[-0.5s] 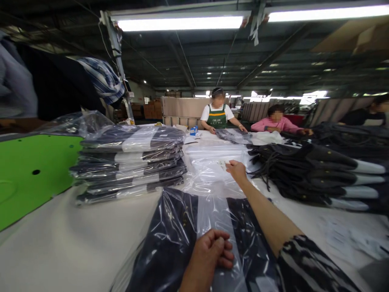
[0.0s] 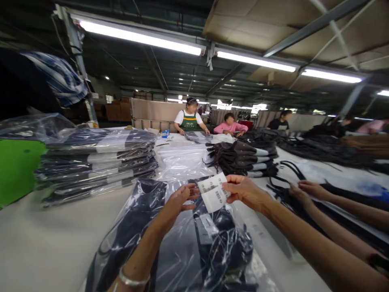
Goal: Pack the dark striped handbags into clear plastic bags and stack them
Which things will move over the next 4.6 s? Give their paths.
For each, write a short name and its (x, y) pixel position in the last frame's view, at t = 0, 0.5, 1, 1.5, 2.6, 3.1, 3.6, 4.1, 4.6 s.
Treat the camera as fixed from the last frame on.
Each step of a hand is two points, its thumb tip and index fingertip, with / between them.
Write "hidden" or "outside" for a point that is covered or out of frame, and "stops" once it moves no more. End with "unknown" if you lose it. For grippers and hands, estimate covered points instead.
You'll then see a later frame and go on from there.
white barcode label sheet: (213, 192) (276, 278) outside (314, 275) hidden hidden hidden hidden hidden
white label backing strip: hidden hidden (303, 276) (290, 265) outside outside outside outside outside
left hand: (191, 190)/(197, 189) (274, 270)/(263, 239) (295, 270)/(296, 276) (293, 273)/(289, 264) outside/(301, 280) outside outside outside outside
right hand: (222, 186)/(221, 186) (302, 274)/(288, 272) (333, 281)/(322, 277) (294, 244)/(303, 241) (292, 254)/(288, 247) outside/(220, 279) outside outside outside

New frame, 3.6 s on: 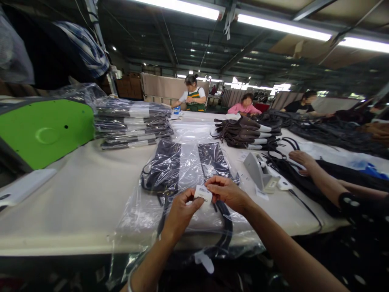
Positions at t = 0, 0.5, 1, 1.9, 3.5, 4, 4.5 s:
white label backing strip: (204, 194) (201, 205) (193, 204) (196, 195) hidden hidden (177, 194)
left hand: (204, 199)/(203, 193) (201, 200)/(198, 203) (194, 194)/(195, 185) (196, 197)/(193, 188) unknown
right hand: (207, 187)/(207, 187) (207, 189)/(206, 187) (199, 213)/(192, 192) (201, 197)/(201, 193) (174, 146)/(176, 147) (174, 149)/(175, 150) (174, 153)/(176, 147)

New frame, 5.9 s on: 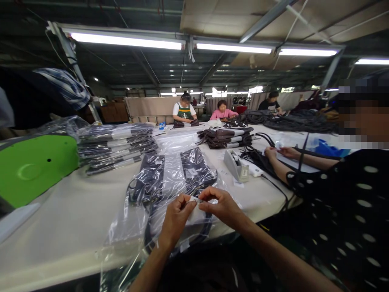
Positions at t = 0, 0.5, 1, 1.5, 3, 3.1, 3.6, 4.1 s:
small white barcode sticker: hidden hidden (190, 185) (128, 277) (118, 177) stops
right hand: (200, 206)/(200, 201) (202, 202)/(204, 202) (189, 190)/(194, 189) (137, 252)/(133, 242) (175, 177)/(180, 170) (175, 170)/(181, 164) (188, 154)/(194, 150) (188, 157)/(192, 154)

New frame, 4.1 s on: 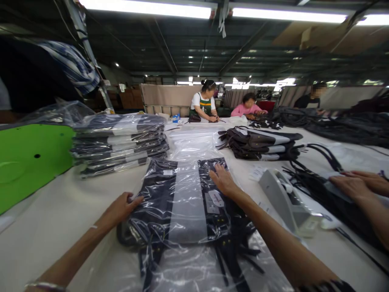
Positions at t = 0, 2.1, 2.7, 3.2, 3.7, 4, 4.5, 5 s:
dark striped handbag in clear plastic bag: (187, 203) (211, 183) (202, 182) (202, 184) (204, 194) (203, 204) (206, 213) (204, 216)
left hand: (145, 195)/(135, 197) (169, 181)/(163, 176) (155, 185)/(153, 189) (152, 194)/(150, 198) (151, 213)/(148, 217) (125, 265)/(124, 261) outside outside

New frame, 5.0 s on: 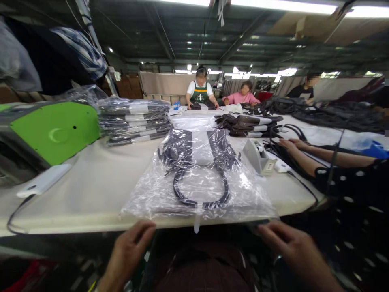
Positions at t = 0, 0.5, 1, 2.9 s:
left hand: (151, 227)/(151, 225) (187, 214)/(193, 209) (183, 205)/(185, 203) (149, 217)/(132, 204)
right hand: (259, 227)/(263, 235) (198, 213)/(197, 203) (200, 188)/(196, 185) (242, 206)/(248, 192)

